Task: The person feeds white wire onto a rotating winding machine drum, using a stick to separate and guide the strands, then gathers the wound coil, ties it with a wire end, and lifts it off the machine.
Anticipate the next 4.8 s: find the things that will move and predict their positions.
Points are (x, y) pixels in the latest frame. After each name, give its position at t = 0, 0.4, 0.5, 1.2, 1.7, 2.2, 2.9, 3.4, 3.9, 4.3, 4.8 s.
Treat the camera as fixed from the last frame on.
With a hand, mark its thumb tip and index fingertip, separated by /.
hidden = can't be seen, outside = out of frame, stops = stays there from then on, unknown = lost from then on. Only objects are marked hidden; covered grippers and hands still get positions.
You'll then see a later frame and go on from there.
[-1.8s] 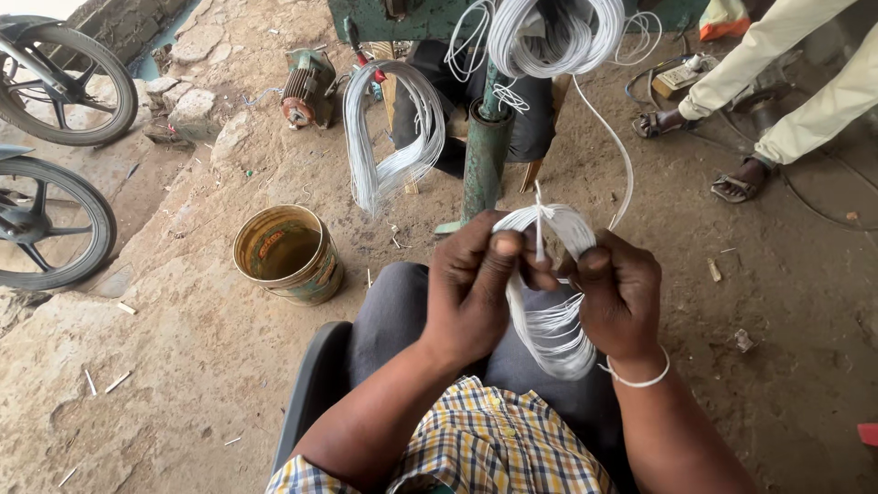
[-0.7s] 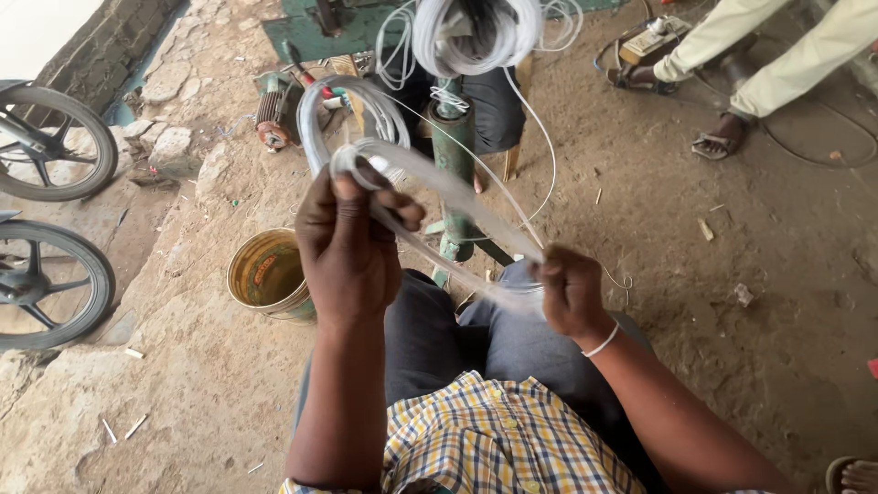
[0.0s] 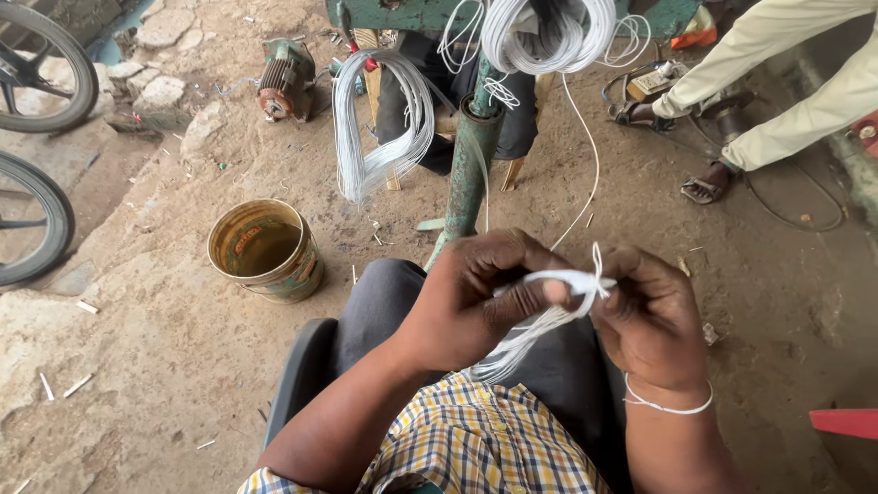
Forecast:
white wire coil: (549, 313) (560, 293) (563, 282) (574, 299) (586, 276) (584, 340) (594, 327) (593, 331) (586, 328) stops
left hand: (563, 294)/(573, 278) (563, 283)/(549, 255) (564, 284)/(559, 264) (577, 309)/(578, 294) (583, 296)/(582, 274) (537, 6)/(522, 25) (533, 21)/(517, 44) (536, 21)/(548, 22) (515, 19)/(506, 34) (523, 16)/(514, 25) (527, 4)/(521, 23)
right hand: (607, 287)/(595, 267) (610, 282)/(606, 267) (610, 280)/(604, 268) (627, 297)/(618, 284) (633, 279)/(624, 262) (665, 283)/(660, 274) (666, 293)/(651, 272) (658, 298)/(644, 278) (651, 298)/(636, 275) stops

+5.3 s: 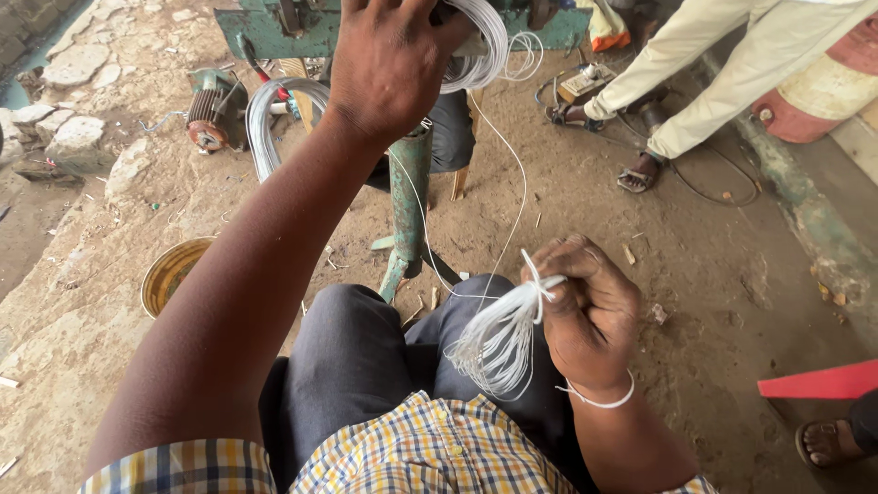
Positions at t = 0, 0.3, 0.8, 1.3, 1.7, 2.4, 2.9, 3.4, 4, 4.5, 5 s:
white wire coil: (499, 336) (489, 312) (456, 334) (467, 333) (484, 225) (511, 307) (527, 298) (535, 283) (517, 222) (522, 208) (507, 200)
left hand: (434, 38)/(461, 32) (475, 217)/(480, 165) (473, 287)/(472, 271) (496, 263)/(488, 253) (474, 64)/(447, 73) (457, 156)/(457, 121) (429, 101)/(432, 74) (442, 105)/(429, 81) (436, 107)/(418, 71) (441, 108)/(436, 68) (438, 121)/(421, 91)
right hand: (548, 288)/(540, 271) (533, 256)/(530, 251) (506, 278)/(499, 265) (518, 272)/(508, 258) (502, 166)/(525, 116) (498, 128)/(491, 93) (488, 85)/(482, 55) (507, 96)/(493, 64) (511, 88)/(508, 65) (512, 87)/(526, 73) (520, 88)/(543, 87)

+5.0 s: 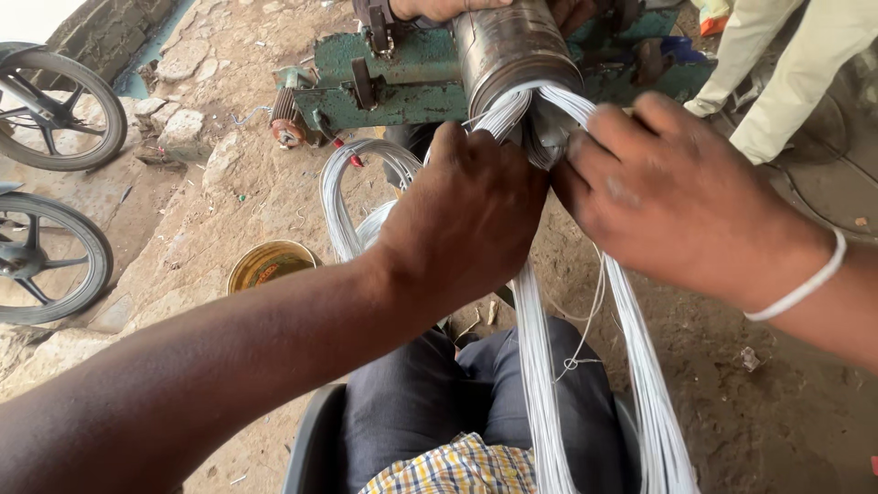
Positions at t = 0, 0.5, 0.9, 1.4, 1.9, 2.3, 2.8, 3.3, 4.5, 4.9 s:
white wire coil: (583, 322) (565, 338) (584, 310) (567, 330) (565, 338) (554, 307) (551, 273) (548, 225) (538, 141) (540, 138)
left hand: (514, 226)/(497, 193) (482, 237)/(493, 190) (502, 227)/(489, 194) (477, 238)/(493, 187) (483, 237)/(490, 196) (481, 259)/(494, 205) (497, 243)/(497, 207) (491, 217)/(498, 174) (506, 207)/(492, 183) (521, 205)/(504, 192)
right hand: (610, 194)/(638, 198) (615, 211)/(614, 188) (606, 194)/(614, 173) (611, 200)/(570, 169) (619, 212)/(576, 176) (624, 231)/(598, 198) (636, 210)/(589, 181) (639, 190)/(579, 156) (588, 196)/(605, 179) (584, 196)/(614, 197)

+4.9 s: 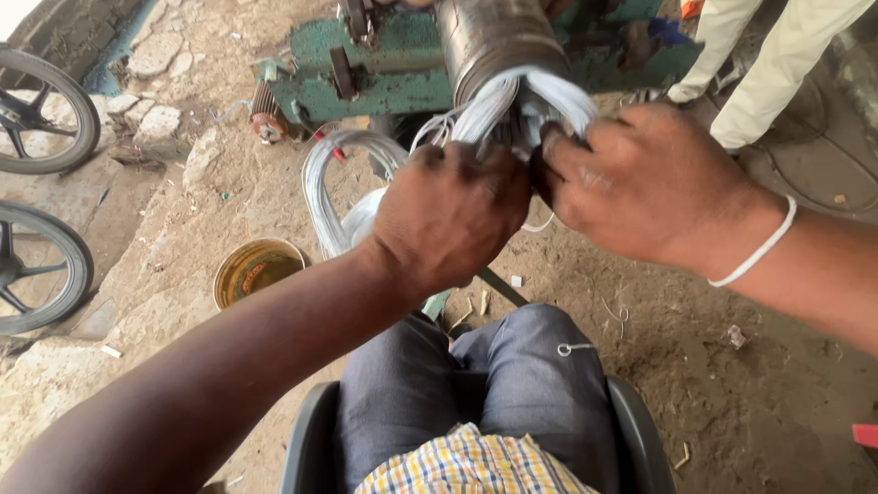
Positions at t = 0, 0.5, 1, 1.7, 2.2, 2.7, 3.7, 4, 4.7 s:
white wire coil: (528, 121) (523, 115) (524, 105) (522, 115) (528, 127) (514, 157) stops
left hand: (511, 191)/(493, 178) (511, 181)/(483, 167) (547, 179)/(515, 172) (523, 193)/(505, 171) (522, 180)/(500, 160) (403, 309)/(401, 305) unknown
right hand: (575, 179)/(604, 179) (568, 183)/(598, 179) (572, 168)/(583, 144) (566, 164)/(594, 157) (585, 155)/(576, 140) (588, 302)/(580, 287) (520, 339)/(518, 329) (459, 362)/(449, 341) (588, 366)/(554, 325)

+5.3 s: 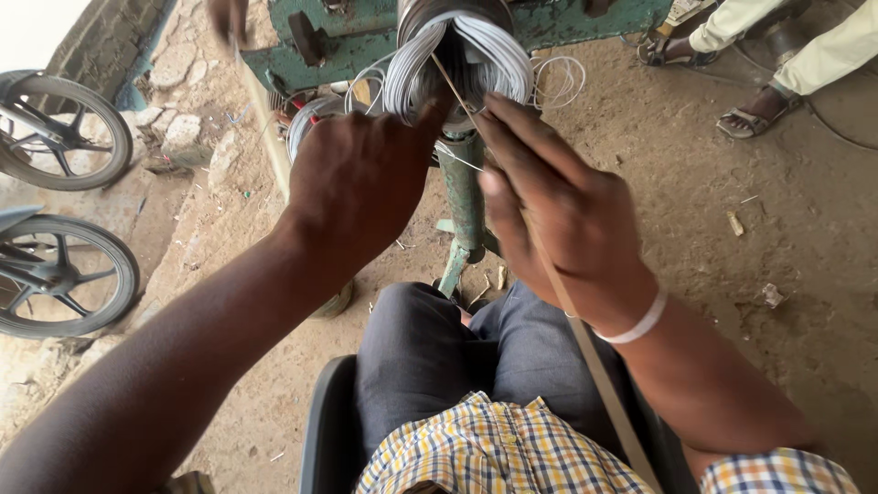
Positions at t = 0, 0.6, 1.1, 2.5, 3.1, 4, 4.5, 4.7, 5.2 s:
thin wooden stick: (549, 268) (545, 279) (480, 289) (487, 270) (508, 296) (459, 300) (417, 283) (407, 270) (398, 258)
left hand: (403, 143)/(435, 76) (391, 107)/(426, 58) (405, 112)/(410, 89) (391, 119)/(416, 77) (367, 121)/(411, 59) (373, 122)/(399, 81) (377, 118)/(377, 41) (383, 128)/(379, 48) (381, 125)/(372, 51)
right hand: (487, 169)/(486, 121) (463, 146)/(463, 104) (434, 134)/(434, 94) (440, 149)/(445, 114) (454, 166)/(456, 131) (426, 158)/(433, 118) (418, 157)/(418, 96) (420, 166)/(425, 105) (398, 131)/(409, 73)

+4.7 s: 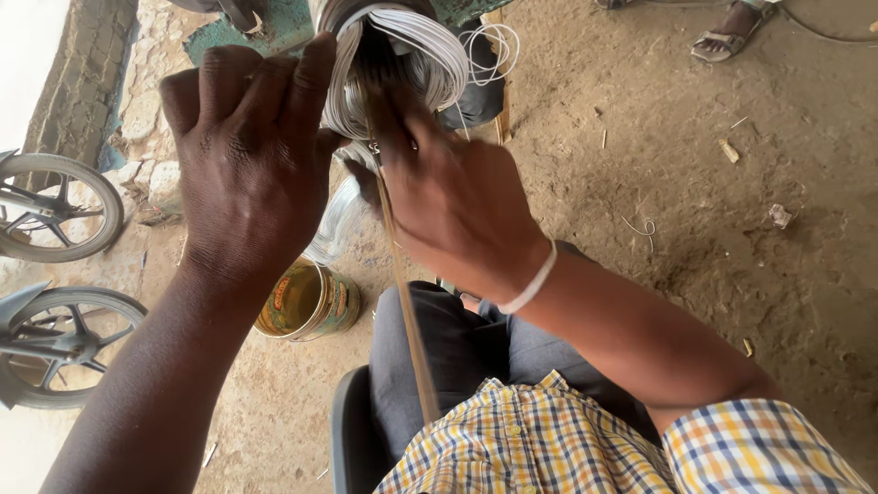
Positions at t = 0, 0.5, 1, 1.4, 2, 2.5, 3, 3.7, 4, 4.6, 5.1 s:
thin wooden stick: (398, 261) (385, 251) (359, 228) (350, 221) (455, 129) (519, 11) (499, 31) (708, 93) (584, 149) (548, 153) (538, 139)
left hand: (343, 126)/(316, 46) (340, 123)/(311, 50) (306, 150)/(293, 72) (300, 158)/(286, 74) (360, 115)/(317, 39) (360, 107)/(328, 28) (364, 107)/(327, 16) (436, 139)/(395, 45) (472, 64)/(446, 9) (467, 71)/(457, 27) (467, 71)/(470, 28)
right hand: (388, 156)/(378, 94) (357, 125)/(353, 65) (357, 139)/(363, 77) (348, 133)/(355, 64) (371, 66)/outside (399, 22)/(423, 8) (442, 50)/(444, 62) (648, 126)/(683, 91) (561, 150)/(574, 131) (521, 147)/(520, 124) (518, 131)/(510, 116)

